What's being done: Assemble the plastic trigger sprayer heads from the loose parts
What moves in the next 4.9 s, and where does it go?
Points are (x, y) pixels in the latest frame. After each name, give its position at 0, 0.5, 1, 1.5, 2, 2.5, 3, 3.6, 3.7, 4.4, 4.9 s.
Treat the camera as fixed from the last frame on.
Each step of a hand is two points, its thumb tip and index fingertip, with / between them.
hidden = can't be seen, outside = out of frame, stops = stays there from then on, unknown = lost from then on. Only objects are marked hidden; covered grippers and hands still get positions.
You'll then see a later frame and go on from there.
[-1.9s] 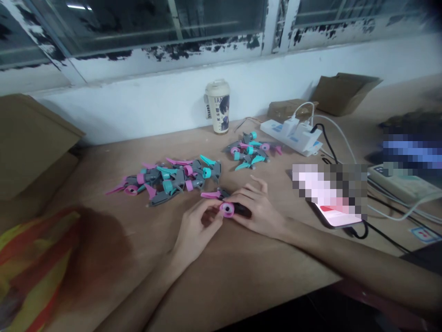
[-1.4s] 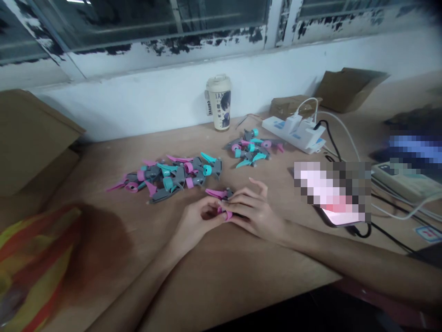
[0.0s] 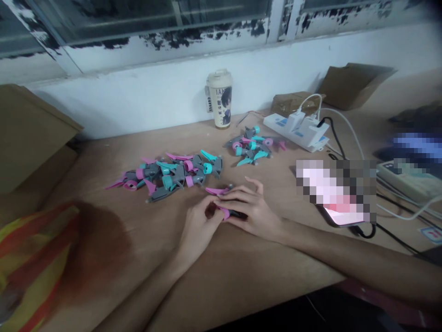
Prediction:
pink and grey trigger sprayer head: (230, 209) (232, 206) (234, 203) (233, 203) (234, 198) (234, 199) (235, 203) (235, 203) (235, 199) (235, 201) (231, 202)
left hand: (222, 209)/(227, 202) (224, 206)/(218, 205) (222, 206)/(228, 207) (218, 205)/(223, 204) (211, 204)/(215, 200) (221, 211)/(228, 207) (223, 209)/(225, 206) (225, 210)/(227, 212) (227, 210)/(231, 210) (226, 209)/(228, 206) (230, 208)/(224, 199)
right hand: (225, 216)/(215, 205) (228, 210)/(221, 202) (227, 210)/(225, 200) (225, 213)/(223, 201) (227, 209)/(228, 194) (228, 209)/(227, 197) (229, 211)/(223, 198) (229, 211)/(224, 200) (231, 207)/(227, 197) stops

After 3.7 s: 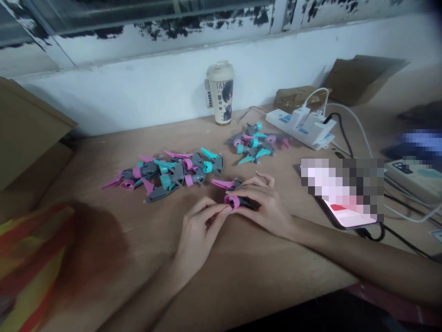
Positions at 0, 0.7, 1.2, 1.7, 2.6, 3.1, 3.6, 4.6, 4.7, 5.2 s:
pink and grey trigger sprayer head: (237, 200) (237, 202) (232, 203) (157, 167) hidden hidden hidden hidden hidden hidden
teal and grey trigger sprayer head: hidden hidden hidden hidden hidden hidden (251, 181) (245, 224) (245, 221) (245, 220)
left hand: (228, 212)/(232, 212) (227, 210)/(230, 207) (231, 210)/(225, 200) (167, 174)/(152, 160) (203, 181)/(199, 169) (244, 159)/(239, 158) (238, 202)/(239, 201) (236, 228)/(235, 212) stops
right hand: (232, 208)/(228, 198) (231, 211)/(225, 198) (229, 208)/(225, 199) (228, 210)/(231, 186) (230, 203)/(235, 188) (239, 190)/(244, 181) (245, 181)/(249, 174) (236, 241)/(233, 223) (236, 242)/(234, 224) (234, 237)/(235, 221)

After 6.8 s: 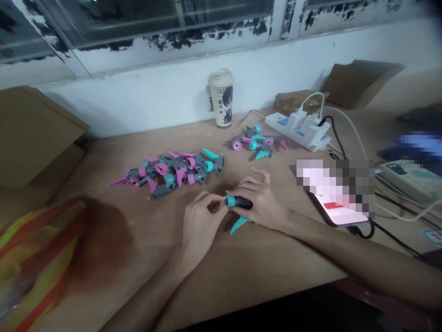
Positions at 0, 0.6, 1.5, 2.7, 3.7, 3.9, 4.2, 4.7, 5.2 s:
teal and grey trigger sprayer head: (238, 204) (235, 202) (237, 203) (239, 203) (238, 202) (237, 202) (236, 205) (234, 197) (195, 152)
left hand: (220, 203)/(223, 205) (221, 197)/(222, 202) (224, 201)/(223, 200) (226, 203)/(226, 208) (224, 201)/(229, 205) (226, 203)/(231, 207) (224, 203)/(230, 204) (218, 198)/(224, 199) (212, 195)/(208, 197)
right hand: (232, 206)/(229, 198) (228, 213)/(228, 196) (228, 214)/(226, 197) (228, 210)/(225, 197) (230, 210)/(229, 194) (230, 210)/(228, 194) (229, 213)/(226, 198) (228, 206)/(226, 190) (188, 158)/(193, 152)

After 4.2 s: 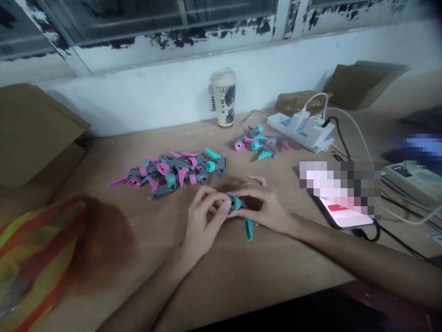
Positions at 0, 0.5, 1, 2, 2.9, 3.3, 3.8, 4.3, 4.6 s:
teal and grey trigger sprayer head: (240, 206) (237, 198) (197, 152) hidden hidden hidden hidden hidden hidden
pile of pink, teal and grey sprayer heads: (175, 171) (175, 171) (175, 171) (175, 171) (154, 179) (157, 176) stops
left hand: (228, 203)/(233, 205) (221, 199)/(226, 200) (215, 195)/(210, 198) (217, 196)/(217, 197) (178, 178)/(184, 181) (195, 182)/(202, 186) (210, 189)/(215, 196) stops
right hand: (232, 214)/(229, 199) (231, 207)/(229, 190) (190, 157)/(194, 152) (234, 138)/(231, 135) (176, 174)/(179, 156) (211, 150)/(209, 142) (239, 146)/(230, 147) (231, 147)/(240, 138) (231, 144)/(233, 139)

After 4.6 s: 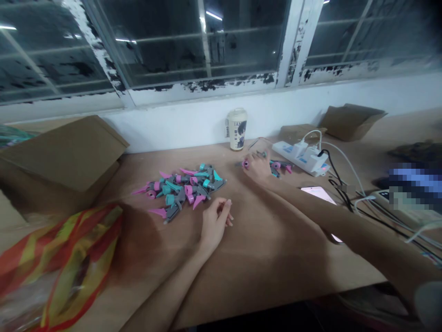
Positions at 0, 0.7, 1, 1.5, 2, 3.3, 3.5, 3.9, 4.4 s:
pink and grey trigger sprayer head: (247, 164) (248, 208) (247, 208) (250, 213) (252, 217) (249, 212) (252, 207) (250, 209) (249, 211)
small white washer: hidden hidden hidden hidden hidden hidden (229, 201) (240, 206) (241, 208)
left hand: (231, 202)/(231, 208) (239, 209)/(239, 205) (240, 210)/(239, 208) (239, 211)/(240, 209) (242, 218)/(243, 214) (235, 211)/(236, 214) (228, 204)/(228, 205) (236, 205)/(238, 208) (237, 208)/(239, 208)
right hand: (245, 165)/(246, 160) (240, 212)/(239, 205) (242, 212)/(237, 203) (242, 220)/(236, 208) (242, 223)/(236, 213) (242, 212)/(238, 206) (243, 210)/(242, 201) (241, 213)/(240, 200) (241, 215)/(239, 202)

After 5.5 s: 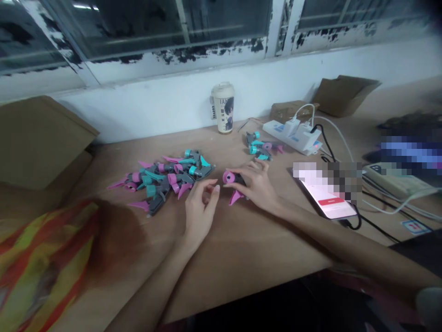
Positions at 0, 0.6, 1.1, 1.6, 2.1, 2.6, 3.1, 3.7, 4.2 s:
pink and grey trigger sprayer head: (233, 180) (187, 157) hidden hidden hidden hidden hidden hidden hidden
teal and grey trigger sprayer head: (262, 153) (262, 153) (261, 152) (248, 169) (237, 201) (240, 206) (237, 205) (238, 199) (238, 197)
left hand: (218, 190)/(218, 184) (223, 200)/(225, 202) (224, 198)/(224, 203) (224, 194)/(224, 195) (231, 204)/(227, 192) (232, 206)/(231, 200) (230, 202)/(228, 196) (226, 199)/(228, 204) (224, 198)/(226, 201)
right hand: (227, 182)/(226, 173) (177, 158)/(182, 154) (253, 148)/(253, 146) (242, 171)/(239, 161) (229, 211)/(224, 195) (231, 216)/(222, 202) (230, 207)/(223, 199) (232, 200)/(225, 193) (234, 198)/(227, 190)

